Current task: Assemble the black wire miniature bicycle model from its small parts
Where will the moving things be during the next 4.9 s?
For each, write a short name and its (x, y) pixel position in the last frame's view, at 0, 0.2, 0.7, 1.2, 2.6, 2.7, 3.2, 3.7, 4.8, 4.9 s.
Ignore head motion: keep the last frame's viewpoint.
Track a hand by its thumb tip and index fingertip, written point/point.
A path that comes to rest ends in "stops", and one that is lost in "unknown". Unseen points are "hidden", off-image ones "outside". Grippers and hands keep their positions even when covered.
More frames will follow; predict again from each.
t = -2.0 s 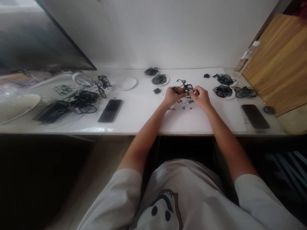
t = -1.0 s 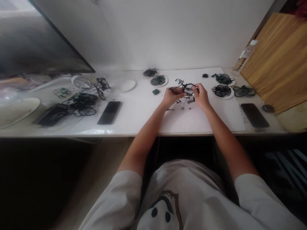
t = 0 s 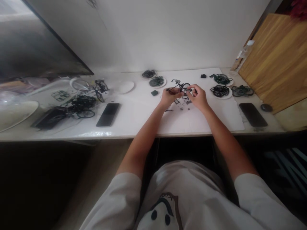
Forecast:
right hand: (187, 91)/(188, 90) (187, 92)/(188, 91) (187, 92)/(189, 89) (191, 85)/(191, 91) (186, 91)/(189, 92) (186, 93)/(189, 93) (187, 90)/(189, 97) (187, 91)/(189, 96) (186, 93)/(188, 96) (185, 94)/(189, 96)

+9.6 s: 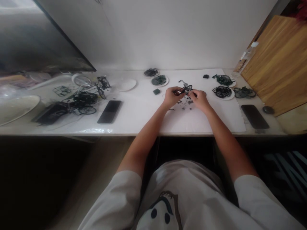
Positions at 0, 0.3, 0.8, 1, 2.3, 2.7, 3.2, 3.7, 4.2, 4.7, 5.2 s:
right hand: (188, 91)/(189, 97) (188, 92)/(192, 94) (189, 90)/(191, 94) (193, 88)/(194, 85) (187, 92)/(191, 94) stops

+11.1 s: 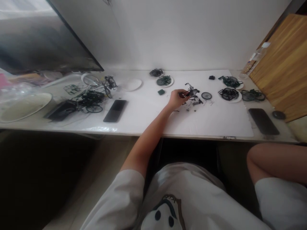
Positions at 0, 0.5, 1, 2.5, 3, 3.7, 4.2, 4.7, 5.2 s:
black wire miniature bicycle model: (190, 93) (190, 93) (189, 91) (186, 92) (187, 92) (194, 95) (188, 98) stops
left hand: (191, 97)/(187, 96) (190, 97)/(187, 96) (188, 95)/(186, 93) (186, 95)/(185, 93) (188, 96)/(186, 91) (191, 97)/(191, 82) (191, 91)/(189, 90) stops

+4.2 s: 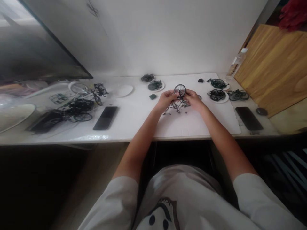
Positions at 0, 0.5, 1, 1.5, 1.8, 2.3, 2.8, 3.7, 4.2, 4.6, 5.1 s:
left hand: (180, 94)/(179, 93) (180, 96)/(179, 93) (180, 97)/(179, 94) (182, 99)/(180, 94) stops

